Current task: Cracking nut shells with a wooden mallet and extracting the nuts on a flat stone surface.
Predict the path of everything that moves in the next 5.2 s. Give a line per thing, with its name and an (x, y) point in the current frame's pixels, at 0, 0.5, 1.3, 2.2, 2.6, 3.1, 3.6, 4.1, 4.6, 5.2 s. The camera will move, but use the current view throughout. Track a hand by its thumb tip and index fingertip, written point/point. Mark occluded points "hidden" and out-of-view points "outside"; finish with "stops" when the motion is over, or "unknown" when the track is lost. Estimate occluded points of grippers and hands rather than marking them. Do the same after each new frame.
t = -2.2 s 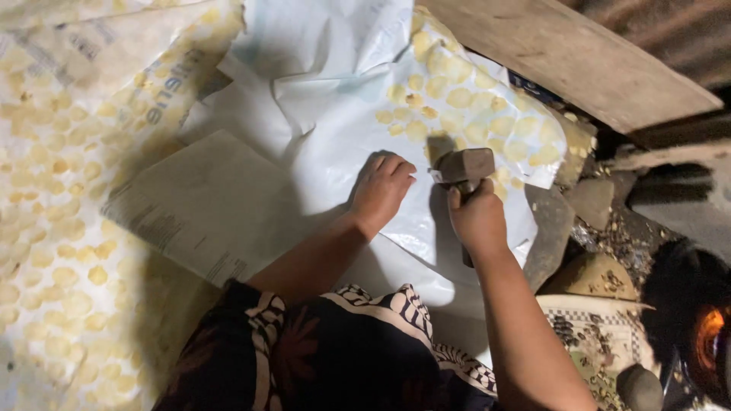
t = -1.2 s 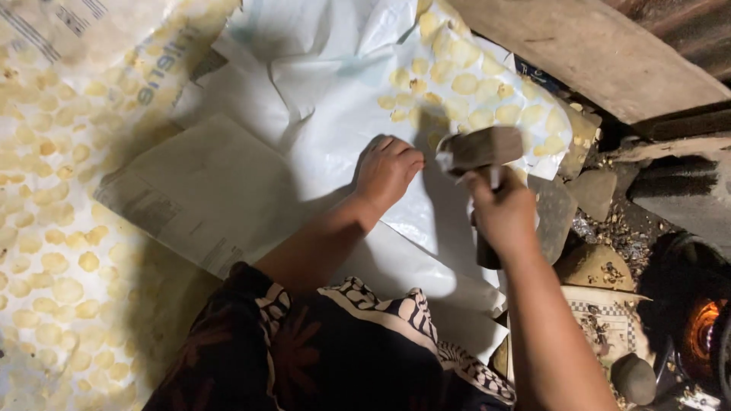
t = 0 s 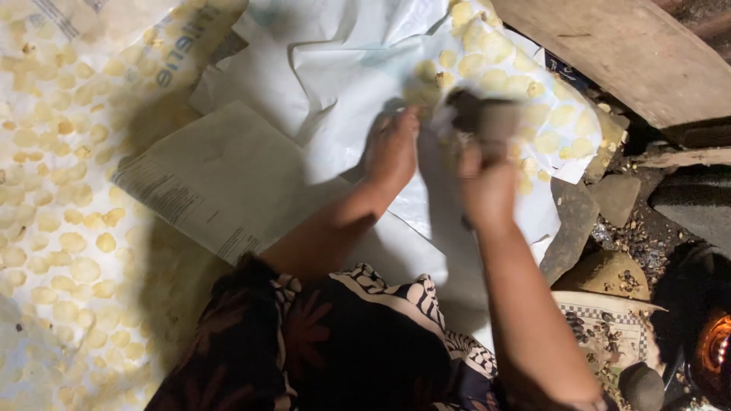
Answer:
mallet with wooden handle: (484, 128) (484, 145) (458, 135) (464, 212) (472, 232) stops
left hand: (416, 140)/(419, 116) (399, 143)/(408, 135) (381, 147)/(391, 138) (361, 158)/(374, 131) (363, 157)/(376, 139) (359, 203)/(353, 176) (559, 382)/(572, 319) (553, 375)/(563, 315) (549, 372)/(555, 311) (530, 361)/(539, 303)
right hand: (476, 151)/(482, 155) (474, 158)/(480, 166) (447, 150)/(455, 157) (451, 233)/(471, 224) (602, 306)/(616, 284) outside outside outside outside outside

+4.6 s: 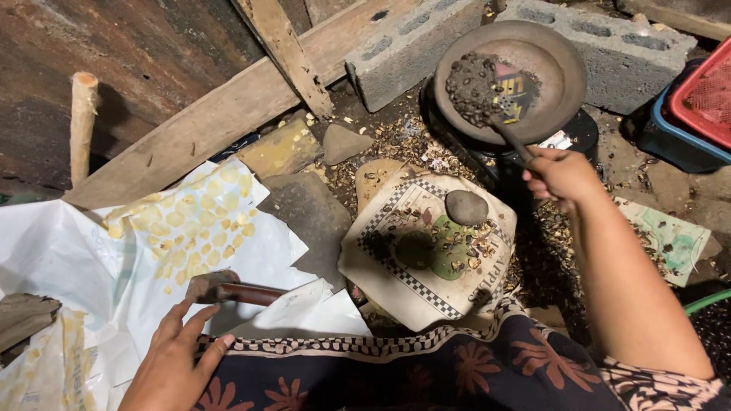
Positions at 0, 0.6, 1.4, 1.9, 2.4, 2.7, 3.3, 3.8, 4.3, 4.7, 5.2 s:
perforated metal ladle: (498, 120) (559, 87) (520, 91) (551, 74) (521, 107) stops
round grey stone: (466, 207) (466, 207) (466, 207) (466, 207) (466, 207) (466, 207) (458, 206) (450, 230) (438, 221) (436, 232) (425, 219)
left hand: (228, 338)/(212, 304) (224, 343)/(210, 308) (227, 340)/(210, 307) (223, 342)/(206, 309) (238, 335)/(223, 302) (343, 291)/(343, 248) (401, 241)/(398, 230) (408, 238)/(408, 229) (398, 233)/(396, 225) (405, 234)/(401, 226) (393, 234)/(390, 224)
right hand: (534, 165)/(524, 153) (574, 163)/(579, 139) (548, 172)/(549, 145) (568, 158)/(570, 129) (467, 195)/(461, 185) (406, 240)/(392, 221) (448, 221)/(449, 187) (439, 242)/(447, 217) (426, 229)/(435, 210) (425, 243)/(430, 220) (415, 231)/(421, 209)

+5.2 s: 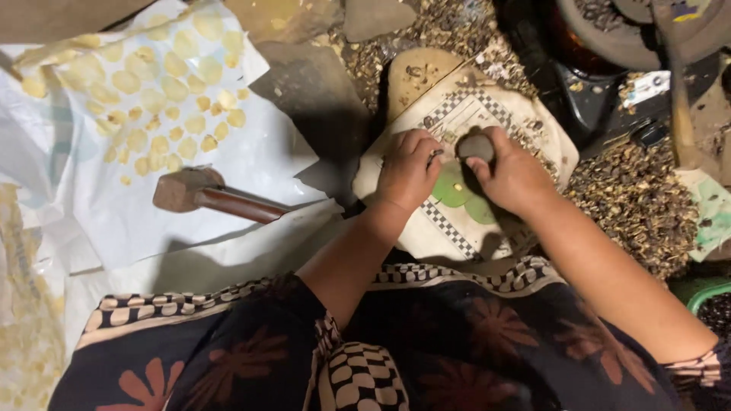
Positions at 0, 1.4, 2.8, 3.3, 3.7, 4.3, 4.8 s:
round grey stone: (476, 148) (446, 155) (473, 153) (466, 137) (471, 157) (458, 145) (447, 136)
left hand: (439, 163)/(439, 150) (432, 163)/(428, 141) (442, 156)/(441, 143) (425, 156)/(426, 137) (439, 163)/(436, 151) (425, 159)/(422, 146) (427, 155)/(424, 138)
right hand: (471, 165)/(485, 138) (450, 172)/(457, 137) (464, 173)/(471, 145) (461, 154)/(477, 127) (461, 178)/(471, 150) (453, 159)/(472, 138) (450, 152)/(465, 120)

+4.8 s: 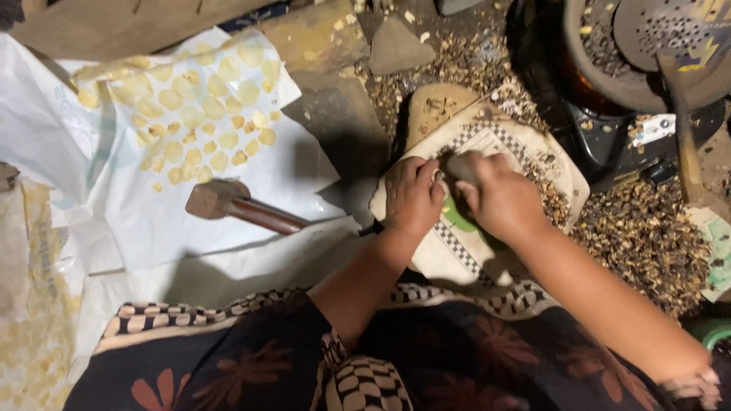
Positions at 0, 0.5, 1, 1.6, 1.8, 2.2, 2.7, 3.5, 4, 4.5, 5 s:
round grey stone: (461, 167) (460, 178) (450, 186) (470, 172) (451, 174) (457, 178) (515, 175) (519, 187) stops
left hand: (442, 183)/(440, 168) (437, 184)/(437, 172) (431, 191)/(433, 175) (445, 182)/(444, 173) (431, 187)/(434, 167) (431, 181)/(438, 163) (431, 289)/(439, 279) (454, 249)/(452, 242) (453, 182)/(452, 190) (461, 184)/(464, 178) (463, 188)/(461, 176)
right hand: (464, 182)/(478, 153) (463, 195)/(471, 174) (455, 202)/(460, 172) (467, 196)/(480, 170) (450, 193)/(456, 165) (462, 189)/(477, 171) (509, 192)/(525, 163) (496, 216)/(491, 209) (481, 221)/(475, 210) (477, 202)/(479, 200) (452, 214)/(452, 204)

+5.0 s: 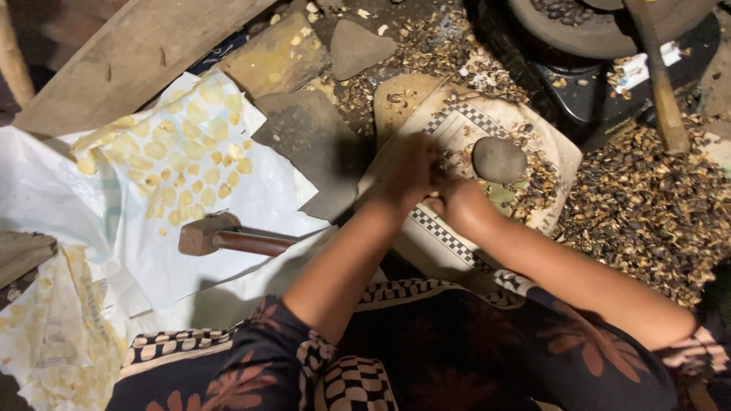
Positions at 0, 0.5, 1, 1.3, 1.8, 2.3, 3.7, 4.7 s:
mallet with wooden handle: (228, 239) (228, 239) (228, 239) (228, 239) (206, 238) (251, 134) (248, 178) (211, 155)
handful of pale yellow nut kernels: hidden hidden (408, 197) (158, 237) hidden hidden hidden hidden
left hand: (438, 173)/(434, 161) (444, 177)/(452, 164) (417, 181)/(430, 176) (150, 199)/(190, 200) (77, 251)/(87, 231) (245, 177)/(246, 169) (227, 198)/(217, 186) (219, 207)/(212, 202)
right hand: (430, 201)/(430, 191) (453, 185)/(449, 170) (475, 175)/(470, 166) (437, 192)/(439, 168) (218, 260)/(223, 233) (245, 169)/(265, 154) (244, 191)/(251, 172) (203, 195)/(215, 183)

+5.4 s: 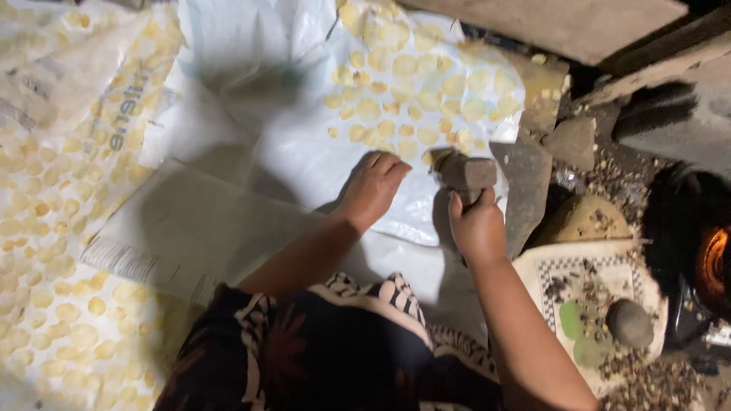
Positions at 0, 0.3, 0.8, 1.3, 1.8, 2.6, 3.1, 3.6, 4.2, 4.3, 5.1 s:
mallet with wooden handle: (468, 180) (478, 166) (453, 182) (451, 164) (427, 170) (431, 158) (496, 135) (397, 175) (400, 148) (405, 150) (381, 171)
left hand: (402, 179)/(407, 171) (418, 178)/(417, 175) (390, 174)/(393, 166) (395, 171)/(392, 167) (372, 167)/(374, 164) (356, 180)/(358, 165) (376, 175)/(379, 150) (344, 167)/(349, 156) (322, 180)/(329, 167) (319, 177)/(327, 164) (332, 182)/(320, 154)
right hand: (457, 197)/(480, 192) (468, 184)/(484, 181) (438, 196)/(462, 184) (440, 185)/(454, 181) (420, 192)/(441, 180) (421, 185)/(443, 178) (459, 169)/(468, 175) (393, 196)/(415, 188) (393, 175)/(414, 169) (392, 181)/(417, 177) (376, 183)/(398, 170)

